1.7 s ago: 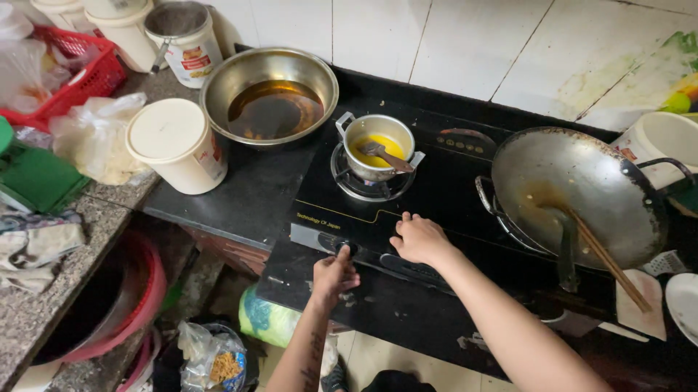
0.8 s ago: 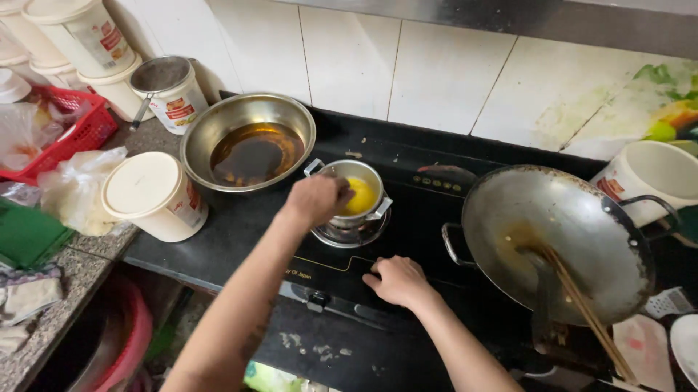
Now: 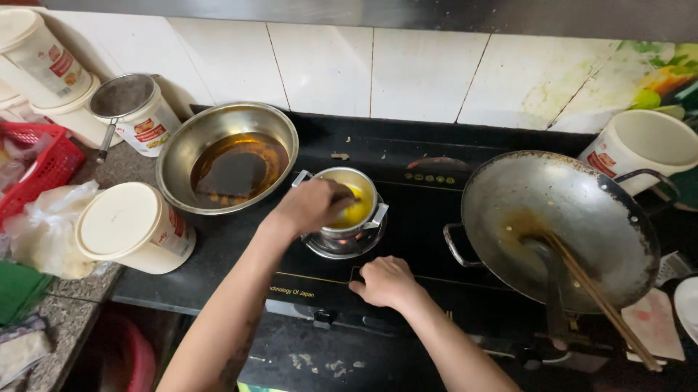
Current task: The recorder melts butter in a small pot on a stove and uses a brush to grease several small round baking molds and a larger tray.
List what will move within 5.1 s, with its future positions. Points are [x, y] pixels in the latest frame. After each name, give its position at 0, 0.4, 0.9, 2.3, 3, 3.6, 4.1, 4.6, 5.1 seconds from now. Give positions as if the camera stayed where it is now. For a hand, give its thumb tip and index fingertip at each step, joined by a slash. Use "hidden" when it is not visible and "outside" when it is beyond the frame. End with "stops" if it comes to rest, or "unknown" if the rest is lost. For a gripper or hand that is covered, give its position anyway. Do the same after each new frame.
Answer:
wooden-handled pastry brush: [347, 201] [344, 218] [344, 209] [345, 209] [356, 222] [352, 218] [354, 219] [356, 222] [349, 223]
left hand: [351, 202]/[353, 201] [348, 220]/[350, 216] [349, 208]/[350, 207] [347, 211]/[346, 207] [363, 225]/[359, 221] [353, 220]/[351, 218] [357, 221]/[355, 218] [363, 224]/[360, 222] [353, 224]/[343, 224]
right hand: [350, 286]/[368, 280] [355, 295]/[368, 286] [355, 293]/[363, 283] [362, 293]/[367, 280] [363, 295]/[368, 282] stops

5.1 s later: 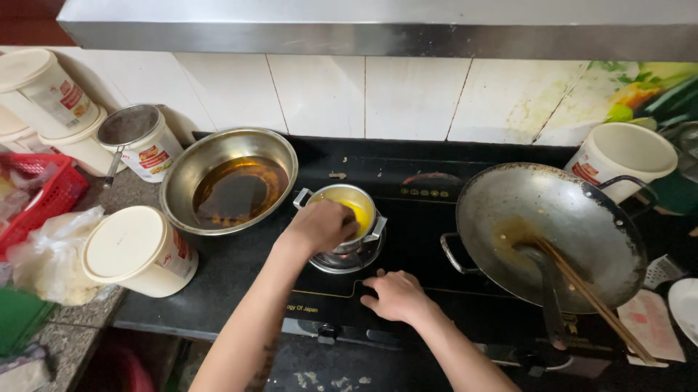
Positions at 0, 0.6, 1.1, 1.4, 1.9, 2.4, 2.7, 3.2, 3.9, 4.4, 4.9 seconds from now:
wooden-handled pastry brush: [350, 225] [354, 218] [349, 214] [347, 214] [339, 211] [338, 212] [343, 209] [341, 209] [298, 213] [298, 213] [361, 231]
black stove knob: [326, 333] [326, 333] [326, 333] [326, 333] [326, 333] [326, 333] [326, 333] [326, 333] [294, 314] [329, 335] [329, 335]
left hand: [354, 226]/[344, 227] [358, 219]/[356, 218] [351, 215]/[349, 214] [351, 213]/[349, 213] [342, 216]/[340, 217] [343, 221]/[344, 217] [349, 219]/[349, 216] [345, 217]/[345, 214] [312, 311]/[304, 340] [298, 276]/[288, 284] [319, 189]/[319, 200]
right hand: [367, 301]/[367, 283] [364, 297]/[371, 285] [365, 296]/[368, 284] [368, 293]/[368, 279] [366, 292]/[366, 278] [367, 290]/[366, 277] [367, 284]/[369, 271] [366, 279]/[367, 266] [370, 212]/[366, 214] [397, 227]/[393, 231] [406, 226]/[403, 230]

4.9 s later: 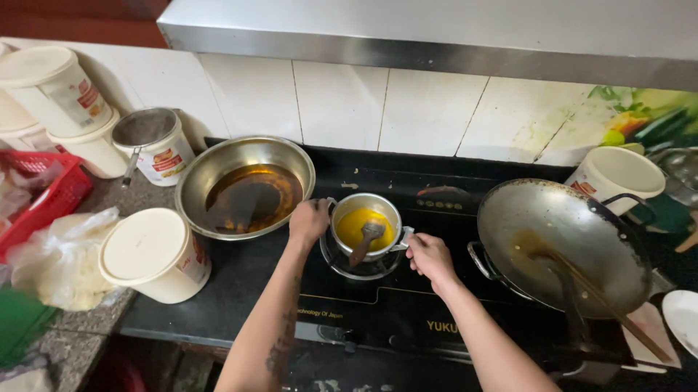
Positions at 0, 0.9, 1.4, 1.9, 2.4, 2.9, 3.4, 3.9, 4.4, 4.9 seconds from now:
small two-handled metal pot: [365, 226] outside hidden outside hidden hidden hidden hidden hidden hidden
wooden-handled pastry brush: [365, 242] outside outside outside [241, 378] stops
left hand: [326, 200]/[325, 211] outside outside outside outside unknown
right hand: [410, 238]/[407, 242] outside outside outside outside/[167, 384] outside unknown

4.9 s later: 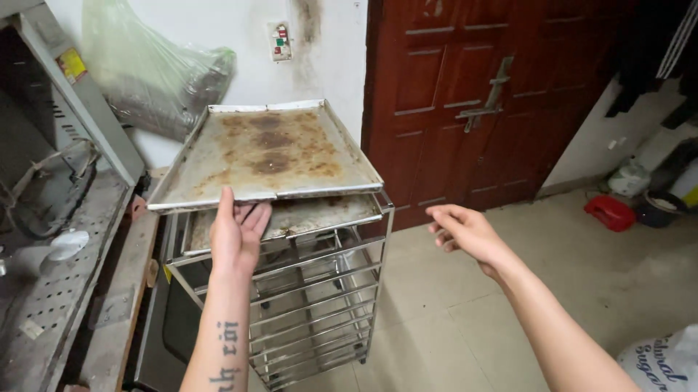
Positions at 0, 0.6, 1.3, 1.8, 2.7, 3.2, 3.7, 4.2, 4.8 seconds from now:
large stained metal baking tray: [268, 152] [269, 183] [671, 350] hidden hidden hidden hidden hidden hidden
left hand: [223, 185]/[237, 202] [245, 250]/[254, 241] [492, 339]/[507, 324] outside unknown
right hand: [437, 213]/[429, 212] [464, 261]/[447, 262] outside unknown

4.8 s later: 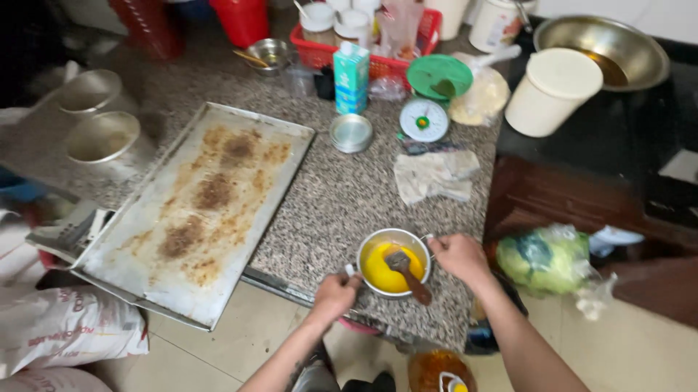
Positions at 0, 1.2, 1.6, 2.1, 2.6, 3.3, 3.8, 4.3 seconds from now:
small two-handled metal pot: [393, 262] [345, 238] [351, 230] [357, 220] [351, 221] [350, 220] [358, 218] [358, 227]
wooden-handled pastry brush: [407, 275] [347, 232] [334, 219] [309, 228] [301, 216] [306, 236] [305, 222] [309, 226]
left hand: [356, 276]/[352, 291] [352, 238]/[343, 225] [339, 212]/[336, 221] [310, 220]/[310, 221] [313, 215]/[312, 228] [301, 233]/[309, 234] [302, 216]/[308, 224] [311, 219]/[315, 219]
right hand: [433, 242]/[439, 251] [384, 242]/[391, 267] [379, 239]/[384, 262] [383, 234]/[380, 260] [385, 224]/[377, 262] [378, 232]/[376, 259] [388, 225]/[386, 253] [403, 163]/[404, 170]

